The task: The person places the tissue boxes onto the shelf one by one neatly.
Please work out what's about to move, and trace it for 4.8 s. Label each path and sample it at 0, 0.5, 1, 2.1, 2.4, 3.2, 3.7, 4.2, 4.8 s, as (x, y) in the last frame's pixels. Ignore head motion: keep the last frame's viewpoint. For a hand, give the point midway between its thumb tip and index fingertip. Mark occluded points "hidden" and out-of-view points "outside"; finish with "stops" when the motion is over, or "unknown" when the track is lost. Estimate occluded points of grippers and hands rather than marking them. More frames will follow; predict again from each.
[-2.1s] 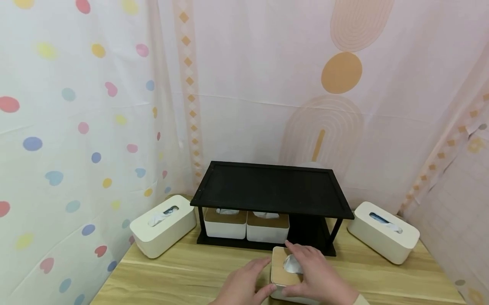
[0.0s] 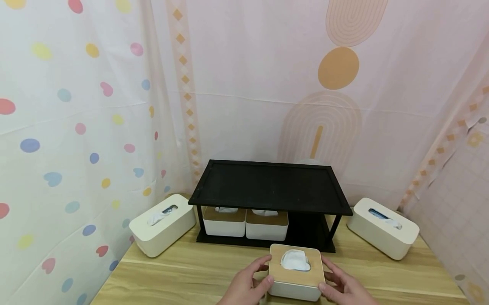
white tissue box with wooden lid: (296, 271) (296, 272) (296, 271) (296, 271) (296, 271) (298, 268) (299, 265) (306, 260) (312, 255)
left hand: (262, 264) (262, 262) (260, 261) (260, 263) (260, 263) (262, 261) (265, 258) (272, 253) (278, 247)
right hand: (308, 266) (310, 265) (310, 267) (310, 268) (310, 268) (311, 264) (312, 262) (318, 259) (324, 255)

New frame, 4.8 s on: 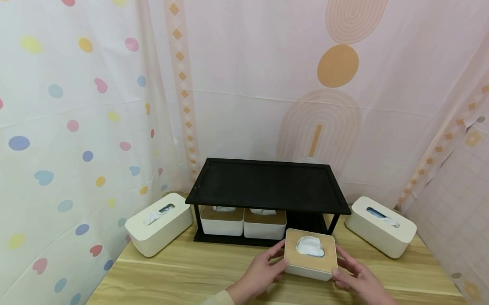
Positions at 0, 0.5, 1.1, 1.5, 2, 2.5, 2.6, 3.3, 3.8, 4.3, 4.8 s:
white tissue box with wooden lid: (310, 254) (311, 251) (311, 247) (311, 244) (309, 239) (309, 236) (309, 236) (309, 234) stops
right hand: (322, 254) (322, 252) (322, 249) (322, 249) (320, 243) (318, 244) (318, 244) (318, 246) (316, 248) (315, 246) (315, 243)

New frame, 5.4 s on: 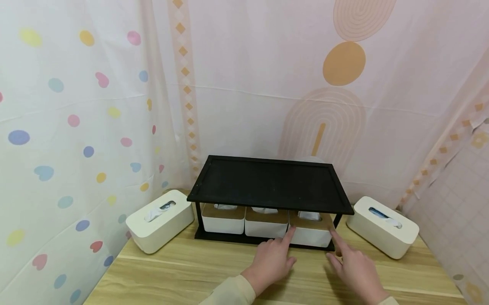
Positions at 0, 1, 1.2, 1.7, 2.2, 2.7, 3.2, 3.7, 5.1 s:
cream rectangular tissue box: (160, 220) (160, 220) (160, 220) (160, 220) (160, 220) (160, 220) (160, 220) (161, 220) (162, 253)
left hand: (283, 240) (282, 239) (282, 239) (274, 238) (228, 232) (163, 223) (154, 230) (150, 228) (132, 257)
right hand: (315, 240) (313, 239) (313, 239) (309, 236) (300, 236) (294, 239) (277, 241) (255, 241) (237, 251)

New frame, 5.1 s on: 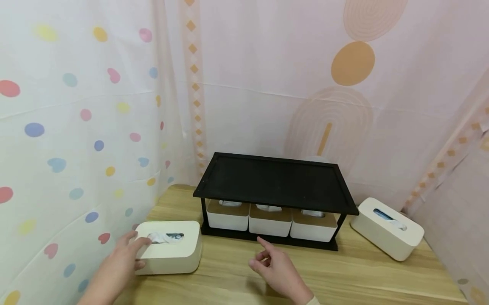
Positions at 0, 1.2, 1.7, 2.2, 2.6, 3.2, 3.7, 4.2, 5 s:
cream rectangular tissue box: (167, 247) (236, 253) (247, 254) stops
left hand: (139, 250) (209, 256) (215, 242) (207, 246) stops
right hand: (241, 247) (251, 251) (270, 252) (273, 251) (272, 250) stops

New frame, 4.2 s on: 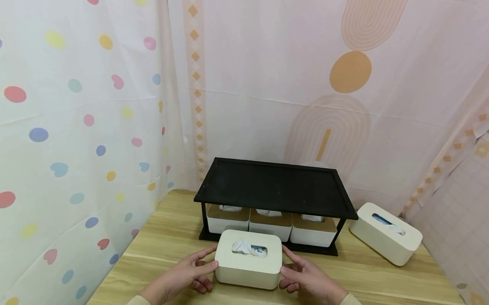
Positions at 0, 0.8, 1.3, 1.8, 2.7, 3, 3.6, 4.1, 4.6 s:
right hand: (271, 253) (270, 253) (270, 252) (270, 252) (271, 250) (271, 251) (271, 248) (270, 246) (269, 243)

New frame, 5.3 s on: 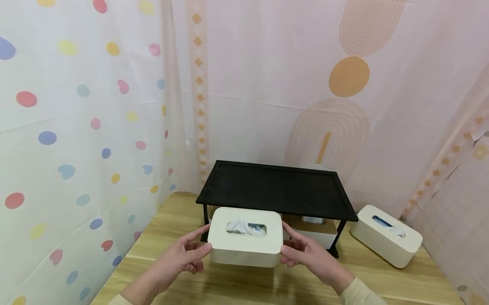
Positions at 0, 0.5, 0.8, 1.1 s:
cream rectangular tissue box: (245, 236) (244, 221) (243, 212) (242, 202)
left hand: (200, 233) (197, 218) (195, 210) (196, 199)
right hand: (271, 231) (270, 218) (270, 210) (269, 200)

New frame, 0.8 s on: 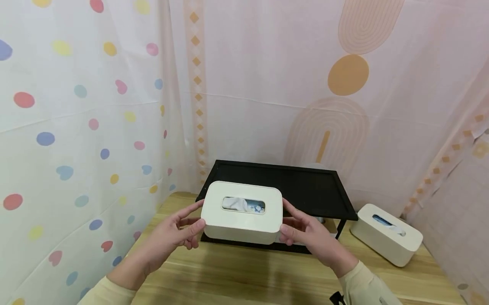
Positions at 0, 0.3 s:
cream rectangular tissue box: (242, 212) (242, 201)
left hand: (194, 210) (195, 199)
right hand: (269, 210) (268, 199)

